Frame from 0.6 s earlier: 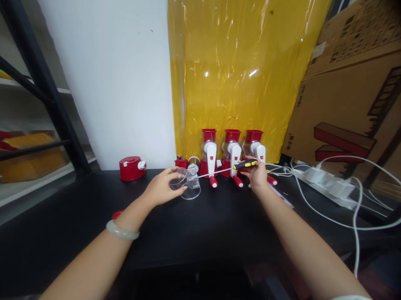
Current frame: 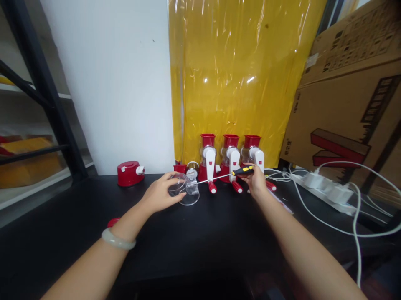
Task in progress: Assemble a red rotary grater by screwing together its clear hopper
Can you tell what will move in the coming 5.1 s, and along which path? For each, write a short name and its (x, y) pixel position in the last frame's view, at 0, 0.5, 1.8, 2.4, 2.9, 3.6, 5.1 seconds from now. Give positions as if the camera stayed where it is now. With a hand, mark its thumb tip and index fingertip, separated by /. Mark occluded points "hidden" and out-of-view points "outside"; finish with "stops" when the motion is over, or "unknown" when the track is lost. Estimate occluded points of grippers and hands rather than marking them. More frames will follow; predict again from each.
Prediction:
right hand: (251, 166)/(246, 164) (250, 167)/(246, 164) (252, 165)/(246, 164) (251, 159)/(249, 167) (255, 165)/(249, 161) (249, 160)/(248, 163) (258, 158)/(248, 162)

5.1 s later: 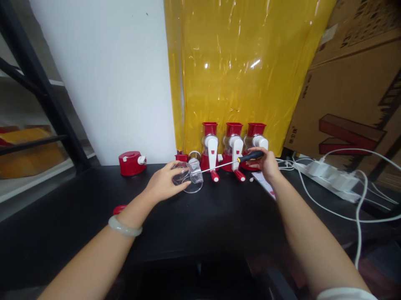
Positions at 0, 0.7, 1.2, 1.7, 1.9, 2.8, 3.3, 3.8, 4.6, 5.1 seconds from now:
right hand: (262, 146)/(251, 150) (257, 146)/(254, 151) (259, 150)/(252, 152) (260, 149)/(251, 153) (259, 153)/(251, 152) (256, 152)/(249, 154) (256, 147)/(249, 155) (253, 153)/(250, 154) stops

